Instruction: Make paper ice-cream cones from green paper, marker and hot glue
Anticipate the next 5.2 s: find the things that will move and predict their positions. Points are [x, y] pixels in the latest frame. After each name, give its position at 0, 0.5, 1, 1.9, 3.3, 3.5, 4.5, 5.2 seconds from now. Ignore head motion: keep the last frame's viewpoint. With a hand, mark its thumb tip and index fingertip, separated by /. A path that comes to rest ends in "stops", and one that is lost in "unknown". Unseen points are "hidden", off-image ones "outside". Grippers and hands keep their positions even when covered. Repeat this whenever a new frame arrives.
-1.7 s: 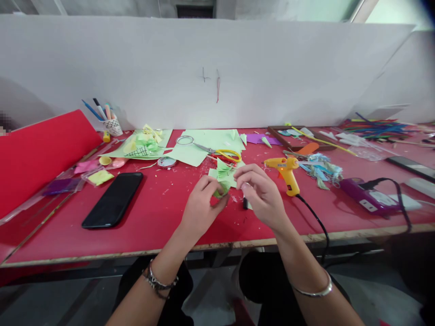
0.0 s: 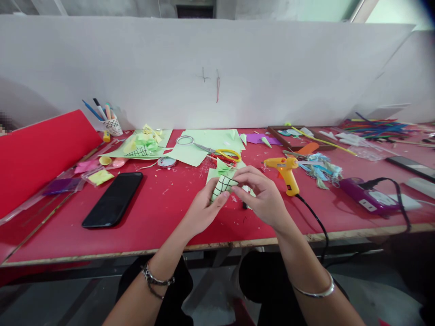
green paper cone with black grid: [222, 187] [230, 186] [224, 189] [197, 185] [197, 187] [198, 187] [201, 195] [210, 201]
pleated green paper piece: [224, 168] [224, 168] [224, 168] [224, 168] [212, 165] [216, 165] [209, 189] [215, 194]
left hand: [229, 191]/[231, 184] [231, 196]/[223, 196] [230, 200]/[228, 188] [215, 185]/[209, 190] [205, 192]/[202, 190] [207, 193]/[204, 187] [216, 199]/[213, 193] [222, 206]/[223, 195]
right hand: [234, 187]/[232, 186] [240, 179]/[240, 185] [232, 194]/[230, 196] [227, 175]/[228, 176] [220, 168]/[220, 169] [224, 172]/[227, 172] [216, 193]/[209, 194] [217, 198]/[205, 187]

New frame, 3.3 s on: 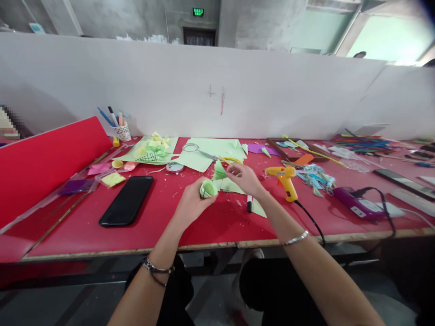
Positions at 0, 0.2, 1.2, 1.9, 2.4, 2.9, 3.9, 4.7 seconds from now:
green paper cone with black grid: [208, 189] [209, 189] [212, 197] [220, 202] [224, 207] [224, 208] [225, 199] [226, 203]
pleated green paper piece: [220, 171] [226, 170] [220, 191] [228, 195] [229, 202] [231, 202] [229, 194] [231, 198]
left hand: [215, 195]/[212, 193] [217, 195]/[214, 190] [225, 201]/[222, 196] [231, 208]/[231, 198] [237, 212]/[237, 206] [240, 217]/[237, 206] [234, 206]/[231, 191] [228, 205]/[226, 195]
right hand: [227, 174]/[227, 175] [233, 177]/[235, 176] [227, 195]/[220, 196] [228, 199]/[218, 189] [233, 207]/[223, 196] [236, 203]/[235, 203] [232, 192]/[230, 196] [228, 194]/[226, 197]

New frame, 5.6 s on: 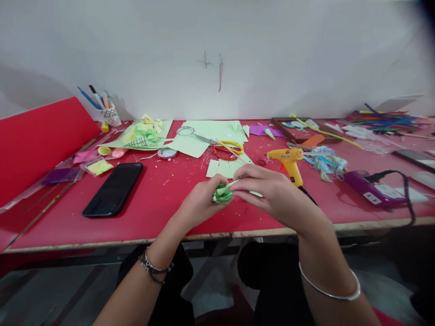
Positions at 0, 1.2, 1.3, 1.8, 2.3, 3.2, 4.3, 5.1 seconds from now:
green paper cone with black grid: [220, 197] [216, 192] [216, 191] [215, 193] [216, 193] [214, 194] [213, 182] [217, 174]
pleated green paper piece: [224, 192] [218, 186] [217, 186] [219, 186] [224, 187] [215, 189] [214, 177] [214, 168]
left hand: [229, 200]/[228, 189] [224, 193]/[220, 187] [222, 192]/[218, 187] [221, 193]/[219, 185] [219, 192]/[218, 185] [229, 196]/[223, 189] [229, 186]/[212, 161] [224, 187]/[214, 156]
right hand: [237, 194]/[231, 198] [221, 187]/[224, 191] [220, 185]/[222, 189] [217, 186]/[217, 186] [218, 185]/[216, 189] [224, 191]/[220, 191] [217, 190]/[215, 155] [214, 177]/[212, 162]

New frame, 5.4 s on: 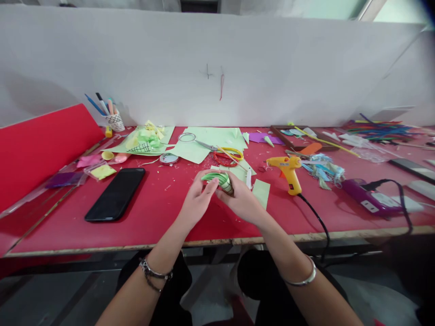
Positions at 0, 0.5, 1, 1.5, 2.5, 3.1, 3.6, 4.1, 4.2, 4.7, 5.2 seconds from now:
green paper cone with black grid: [224, 185] [224, 186] [229, 181] [230, 185] [189, 172] [200, 174] [195, 169] [188, 166] [189, 165] [191, 164] [193, 165]
pleated green paper piece: [215, 178] [212, 180] [182, 168] [214, 174] stops
scissors with yellow and red handles: [221, 151] [221, 151] [221, 151] [221, 151] [214, 149] [217, 150] [220, 136] [237, 163] [238, 164] [244, 179] [248, 179]
left hand: [216, 178]/[220, 173] [211, 177]/[216, 173] [171, 166]/[179, 164] [226, 193]/[233, 184] [201, 175]/[199, 173] [206, 179]/[206, 174] [194, 172]/[201, 174] [182, 169]/[190, 162] [182, 167]/[186, 160] stops
right hand: [217, 191]/[213, 174] [218, 193]/[215, 185] [217, 189]/[225, 193] [216, 198]/[223, 207] [217, 151]/[220, 148] [221, 157]/[223, 154] [215, 142]/[221, 145] [233, 174]/[240, 176] [236, 176]/[244, 182] [239, 190]/[251, 191] [240, 191]/[253, 191]

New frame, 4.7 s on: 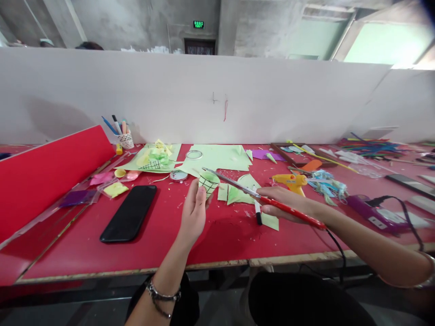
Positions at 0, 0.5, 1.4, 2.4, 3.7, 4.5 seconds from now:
green paper cone with black grid: [208, 183] [210, 184] [210, 183] [217, 186] [206, 186] [210, 186]
scissors with yellow and red handles: [260, 197] [264, 198] [266, 197] hidden [227, 169] [227, 169]
left hand: [202, 187]/[200, 177] [204, 187]/[203, 177] [205, 187]/[203, 177] [218, 193]/[214, 181] [212, 189]/[207, 189] [216, 192]/[207, 189]

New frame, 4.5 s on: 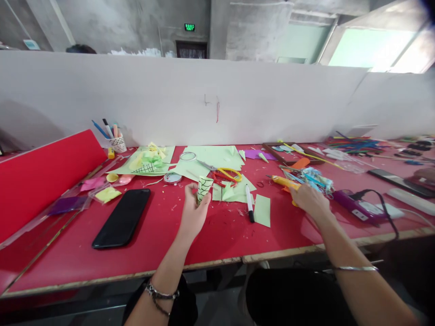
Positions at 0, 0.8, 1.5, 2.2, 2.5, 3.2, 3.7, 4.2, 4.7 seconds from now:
green paper cone with black grid: [203, 187] [215, 192] [221, 194] [220, 192] stops
yellow hot glue gun: [290, 186] [253, 177] [255, 182] stops
left hand: [209, 194]/[200, 191] [218, 199]/[215, 203] [218, 198]/[218, 208] [217, 198]/[219, 202] [218, 198]/[219, 203] [216, 196]/[217, 192] stops
right hand: [292, 189]/[296, 190] [255, 192]/[260, 180] [250, 200]/[262, 184] [252, 198]/[262, 184] stops

